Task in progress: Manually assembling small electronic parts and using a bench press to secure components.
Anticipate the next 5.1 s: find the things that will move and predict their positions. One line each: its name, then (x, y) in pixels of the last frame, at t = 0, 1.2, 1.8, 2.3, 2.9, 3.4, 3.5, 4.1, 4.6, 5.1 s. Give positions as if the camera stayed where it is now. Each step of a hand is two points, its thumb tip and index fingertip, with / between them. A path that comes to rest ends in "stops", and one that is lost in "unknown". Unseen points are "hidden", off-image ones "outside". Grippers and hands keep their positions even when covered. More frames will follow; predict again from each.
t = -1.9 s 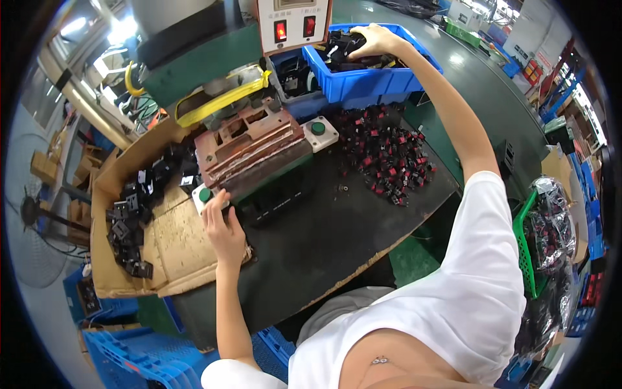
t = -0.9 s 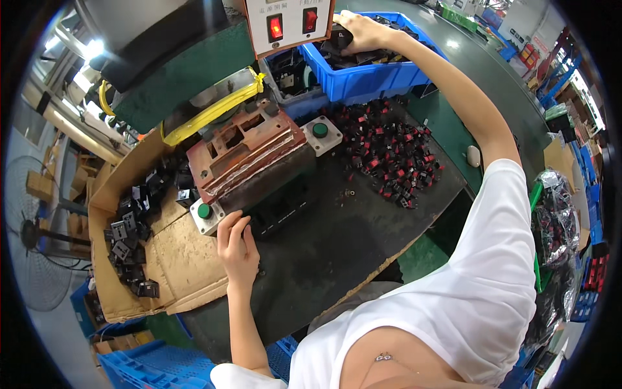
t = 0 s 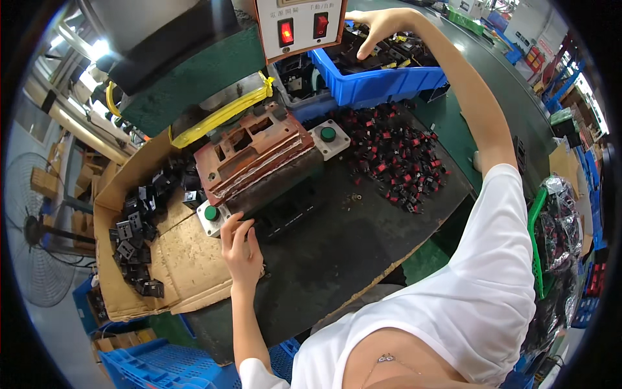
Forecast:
handful of black plastic parts: hidden hidden hidden hidden hidden (343, 3) outside (373, 2) (355, 175) (301, 251)
right hand: (360, 58)/(339, 18) (331, 64)/(326, 46) (331, 65)/(326, 48) (327, 63)/(320, 45) (324, 45)/(314, 26) (325, 16)/(320, 7) (326, 8)/(325, 5) outside (356, 180)/(334, 154) (310, 256)/(289, 242)

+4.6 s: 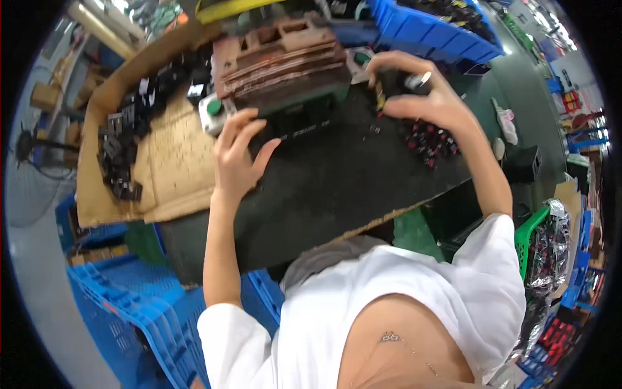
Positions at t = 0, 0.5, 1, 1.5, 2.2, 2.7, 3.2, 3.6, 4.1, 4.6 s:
handful of black plastic parts: (400, 86) (315, 161) (311, 165) (316, 156) stops
left hand: (273, 138)/(262, 124) (286, 153)/(270, 129) (282, 146)/(265, 125) (280, 148)/(260, 127) (290, 184)/(268, 168) (295, 194)/(287, 178) (296, 185)/(291, 163) (291, 181)/(290, 162) (279, 187)/(279, 173) (276, 194)/(272, 180)
right hand: (389, 104)/(373, 71) (312, 181)/(294, 157) (308, 191)/(291, 154) (312, 195)/(297, 144) (364, 192)/(350, 144) (344, 180)/(329, 140) (346, 164)/(343, 140) (351, 157)/(352, 142) (432, 45)/(430, 41) outside

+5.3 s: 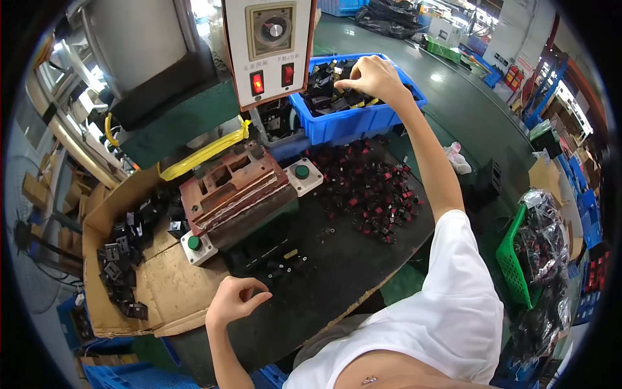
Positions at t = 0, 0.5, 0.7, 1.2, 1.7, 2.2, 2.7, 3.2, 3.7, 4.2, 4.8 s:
handful of black plastic parts: hidden hidden (336, 75) (359, 58) (354, 77) (356, 65) (327, 189) (279, 265) (270, 282) stops
left hand: (266, 294)/(264, 292) (263, 289)/(260, 290) (263, 288)/(261, 287) (259, 282)/(258, 281) (253, 277)/(253, 278) (248, 273)/(246, 276) (221, 255)/(221, 256) (218, 243)/(217, 247) (191, 239)/(190, 239) (177, 244)/(177, 243) (178, 241)/(177, 241)
right hand: (337, 86)/(356, 81) (331, 94)/(344, 80) (333, 87)/(339, 79) (361, 48)/(348, 49) (344, 92)/(347, 68) (344, 79)/(354, 62) (316, 202)/(322, 172) (274, 278)/(267, 253) (261, 243)/(262, 235) (273, 243)/(270, 232) (264, 217)/(261, 210)

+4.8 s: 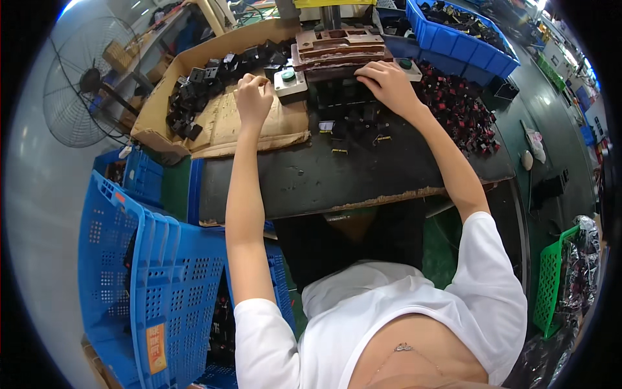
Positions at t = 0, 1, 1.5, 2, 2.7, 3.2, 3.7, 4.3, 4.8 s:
black slotted metal plate: (348, 91) (342, 69) (341, 81) (343, 85) (347, 82) (345, 82) (347, 86) (329, 33) (323, 43)
left hand: (267, 82)/(266, 82) (269, 80)/(268, 80) (291, 66)/(292, 69) (311, 75)/(312, 69) (323, 87)/(319, 66) (310, 83)/(308, 73) (291, 76)/(288, 61) (269, 93)/(271, 92) (266, 77)/(258, 81)
right hand: (361, 80)/(361, 73) (361, 67)/(348, 70) (357, 70)/(349, 73) (360, 73)/(346, 74) (365, 71)/(351, 71) (361, 76)/(351, 73) (365, 78)/(360, 79) (346, 37)/(338, 31) (337, 46)/(332, 41)

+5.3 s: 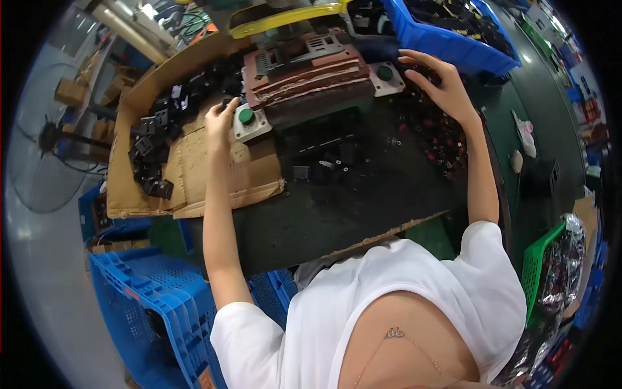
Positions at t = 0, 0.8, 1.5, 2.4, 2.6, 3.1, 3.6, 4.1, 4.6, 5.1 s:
black square socket: (229, 102) (275, 57) (288, 51) (292, 51) stops
small red and black rocker switch: hidden hidden (428, 85) (414, 81) (419, 77) (420, 78) (421, 79) (414, 85) (345, 37) (339, 39)
small black connector block: hidden hidden hidden hidden hidden hidden hidden (349, 153) (271, 55) (272, 54)
left hand: (237, 100)/(231, 105) (276, 73)/(260, 46) (295, 56)/(290, 39) (290, 53)/(287, 41) (291, 54)/(287, 41) (290, 56)/(292, 45) (344, 128)/(342, 100) (346, 170)/(354, 155) (280, 64)/(270, 48) (272, 60)/(267, 51)
right hand: (410, 72)/(402, 51) (420, 101)/(414, 92) (425, 85)/(426, 81) (425, 81)/(414, 67) (428, 80)/(418, 66) unknown

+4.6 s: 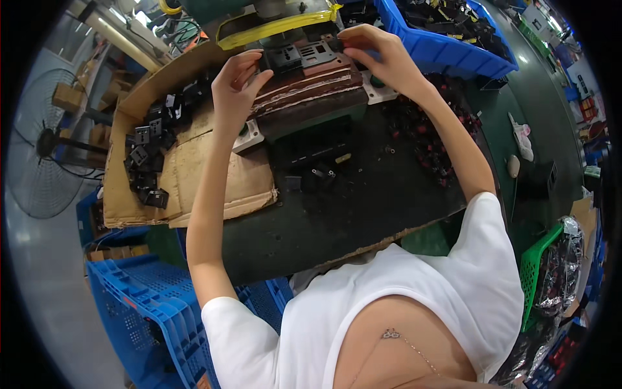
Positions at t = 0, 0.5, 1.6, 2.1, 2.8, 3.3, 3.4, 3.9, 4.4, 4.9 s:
black slotted metal plate: (299, 56) (299, 56) (299, 56) (299, 56) (299, 56) (299, 56) (299, 56) (299, 56) (284, 67) (266, 106)
black square socket: (286, 57) (286, 57) (286, 57) (286, 57) (286, 57) (286, 57) (286, 57) (286, 57) (278, 66) (258, 108)
small red and black rocker switch: (336, 44) (330, 45) (324, 47) (318, 46) (321, 49) (321, 49) (321, 49) (321, 49) hidden hidden
left hand: (270, 73)/(260, 58) (263, 69)/(258, 60) (257, 73)/(257, 61) (244, 75)/(246, 62) (240, 132)/(237, 130) (240, 131)/(236, 130) (239, 131)/(235, 130) (219, 144)/(205, 130) (228, 152)/(215, 138) (242, 155)/(239, 137)
right hand: (349, 50)/(341, 35) (330, 45)/(328, 35) (321, 47)/(323, 41) (324, 43)/(321, 35) (380, 87)/(385, 86) (380, 85)/(387, 85) (380, 86)/(387, 86) (371, 92)/(377, 90) (287, 78)/(277, 52) (284, 119)/(256, 94)

